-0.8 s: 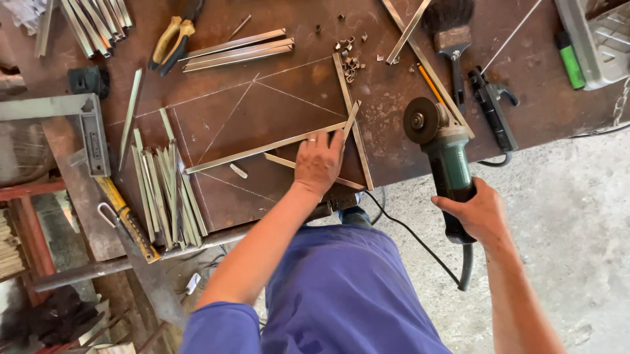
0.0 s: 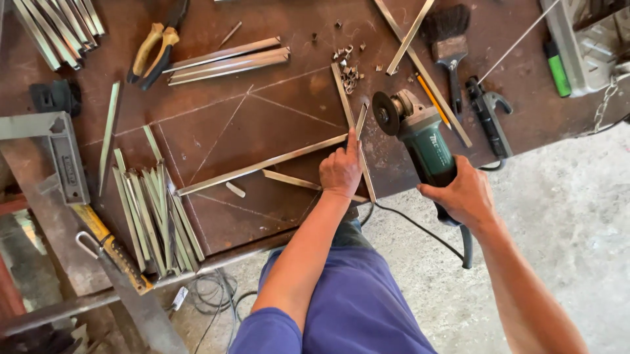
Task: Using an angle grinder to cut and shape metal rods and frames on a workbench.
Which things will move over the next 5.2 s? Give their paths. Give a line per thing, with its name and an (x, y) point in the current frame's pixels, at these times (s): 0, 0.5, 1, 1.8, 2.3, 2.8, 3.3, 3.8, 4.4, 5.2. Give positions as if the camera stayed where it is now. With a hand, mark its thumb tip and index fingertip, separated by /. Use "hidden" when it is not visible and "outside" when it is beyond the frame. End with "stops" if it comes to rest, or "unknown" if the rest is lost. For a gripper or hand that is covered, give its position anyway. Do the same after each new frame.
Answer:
green angle grinder: (427, 149) (424, 143) (422, 142) (422, 140) (422, 139) (420, 136) (418, 136) (421, 139) (419, 138) (421, 144)
right hand: (415, 189)/(444, 165) (418, 183)/(445, 156) (414, 182)/(440, 154) (417, 182)/(442, 155) (412, 179)/(444, 158) (411, 176)/(443, 159) (407, 177)/(440, 160) (410, 180)/(443, 163) (405, 181)/(440, 165) (411, 183)/(443, 167)

